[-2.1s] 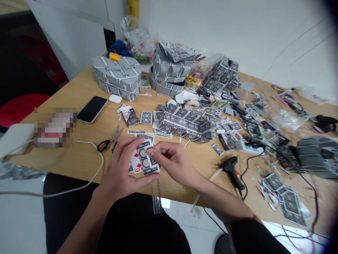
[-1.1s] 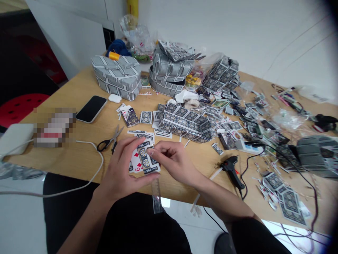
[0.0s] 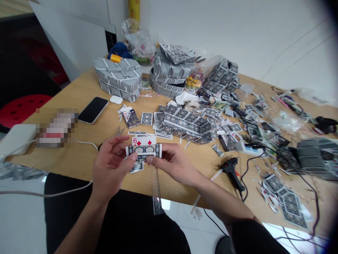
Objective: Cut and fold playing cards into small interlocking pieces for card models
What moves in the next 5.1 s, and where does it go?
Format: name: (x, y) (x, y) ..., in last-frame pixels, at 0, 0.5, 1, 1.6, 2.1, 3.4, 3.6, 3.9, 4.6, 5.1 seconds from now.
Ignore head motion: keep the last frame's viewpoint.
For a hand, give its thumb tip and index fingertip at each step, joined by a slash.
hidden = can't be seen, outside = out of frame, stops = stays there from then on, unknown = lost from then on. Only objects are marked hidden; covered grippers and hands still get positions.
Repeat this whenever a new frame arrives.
interlocked folded playing cards: (144, 148) (145, 155) (145, 156) (145, 156) (144, 156) (145, 158) (145, 160) (143, 156) (140, 152) (144, 154)
left hand: (138, 153)/(128, 139) (140, 157)/(141, 151) (140, 156)/(140, 154) (139, 154)/(141, 153) (139, 153)/(140, 151) (137, 157)/(142, 157) (135, 158)/(143, 161) (132, 159)/(140, 149) (139, 152)/(139, 155) (140, 154)/(143, 155)
right hand: (145, 160)/(147, 159) (144, 163)/(149, 158) (145, 159)/(148, 158) (147, 157)/(144, 156) (148, 156)/(146, 149) (149, 159)/(148, 157) (150, 160)/(150, 162) (152, 157)/(150, 161) (158, 155)/(147, 152) (146, 155)/(146, 150)

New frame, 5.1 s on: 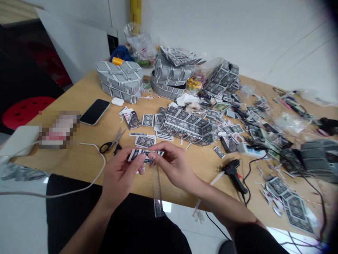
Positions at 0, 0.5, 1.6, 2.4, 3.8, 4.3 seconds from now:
interlocked folded playing cards: (145, 156) (146, 156) (145, 155) (153, 153) (149, 157) (149, 158)
right hand: (147, 157)/(147, 152) (146, 157)/(147, 152) (145, 160)/(148, 157) (152, 154)/(156, 156) (146, 161)/(157, 162) (147, 160)/(159, 163)

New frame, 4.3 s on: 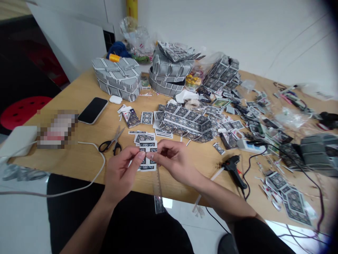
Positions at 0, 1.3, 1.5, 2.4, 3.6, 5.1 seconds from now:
interlocked folded playing cards: (148, 155) (147, 157) (147, 157) (146, 157) (145, 151) (143, 146)
left hand: (141, 155)/(144, 159) (140, 156)/(140, 165) (141, 155)/(142, 159) (142, 153)/(137, 158) (139, 153)/(137, 150) (140, 165)/(140, 158)
right hand: (145, 158)/(158, 160) (143, 164)/(157, 164) (143, 162)/(158, 163) (145, 157)/(150, 163) (149, 155)/(146, 146) (149, 162)/(146, 153)

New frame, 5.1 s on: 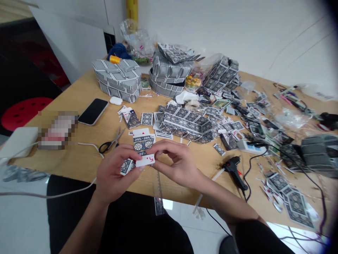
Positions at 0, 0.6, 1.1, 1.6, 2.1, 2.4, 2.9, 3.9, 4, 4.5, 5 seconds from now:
interlocked folded playing cards: (143, 147) (145, 149) (145, 151) (144, 153) (144, 151) (145, 149) (141, 148) (144, 147) (144, 147) (145, 148) (147, 157)
left hand: (140, 166)/(140, 160) (140, 164)/(143, 162) (140, 162)/(148, 159) (144, 165)/(149, 162) (148, 167)/(149, 165) (147, 165)/(147, 164) (145, 161)/(132, 153) (137, 153)/(132, 168) (138, 153)/(133, 168) (140, 155)/(134, 168) (140, 160)/(140, 159)
right hand: (149, 163)/(146, 155) (151, 153)/(151, 148) (150, 153)/(148, 150) (149, 155)/(146, 151) (149, 155)/(147, 152) (149, 156)/(146, 152) (147, 161)/(142, 153) (144, 164)/(144, 157) (143, 165)/(150, 159) (145, 157)/(151, 146) (145, 161)/(149, 156)

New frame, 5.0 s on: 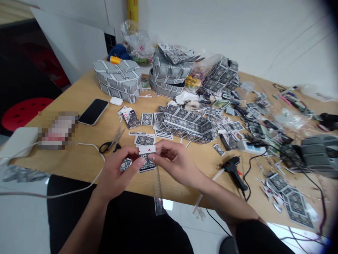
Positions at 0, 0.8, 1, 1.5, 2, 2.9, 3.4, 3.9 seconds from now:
interlocked folded playing cards: (147, 157) (146, 161) (145, 161) (147, 167) (144, 160) (141, 154) (144, 155) (143, 162)
left hand: (141, 160)/(140, 159) (141, 159)/(143, 157) (141, 158)/(143, 155) (140, 163)/(144, 163) (136, 160)/(139, 156) (133, 149)/(135, 148) (133, 151)/(136, 156) (133, 156)/(130, 174)
right hand: (146, 161)/(150, 156) (145, 163)/(148, 155) (146, 162)/(147, 155) (149, 161)/(147, 164) (158, 163)/(145, 170) (149, 155)/(148, 142) (145, 158)/(151, 158) (145, 164)/(151, 166)

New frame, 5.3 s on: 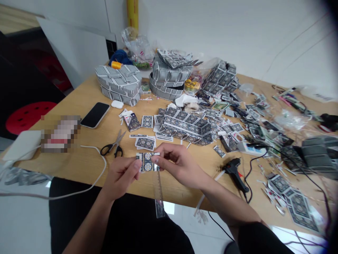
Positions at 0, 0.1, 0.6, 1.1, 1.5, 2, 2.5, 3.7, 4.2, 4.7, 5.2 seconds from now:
interlocked folded playing cards: (148, 162) (147, 162) (147, 161) (147, 159) (153, 158) (151, 155) (148, 150) (150, 157) (150, 157) (153, 156) (148, 153)
left hand: (140, 161)/(135, 181) (141, 163)/(135, 182) (140, 163)/(137, 181) (136, 157)/(135, 181) (143, 161)/(147, 163) (145, 163)/(148, 154) (143, 158)/(143, 140) (152, 164)/(153, 147) (151, 163)/(151, 145) (153, 165)/(149, 148) (145, 165)/(142, 142)
right hand: (148, 161)/(153, 164) (148, 162)/(153, 163) (149, 158)/(157, 166) (146, 176)/(146, 150) (146, 177)/(148, 150) (148, 161)/(153, 157) (148, 157)/(152, 159) (149, 152)/(146, 166) (149, 152)/(150, 167) (156, 144)/(153, 165) (146, 157)/(147, 162)

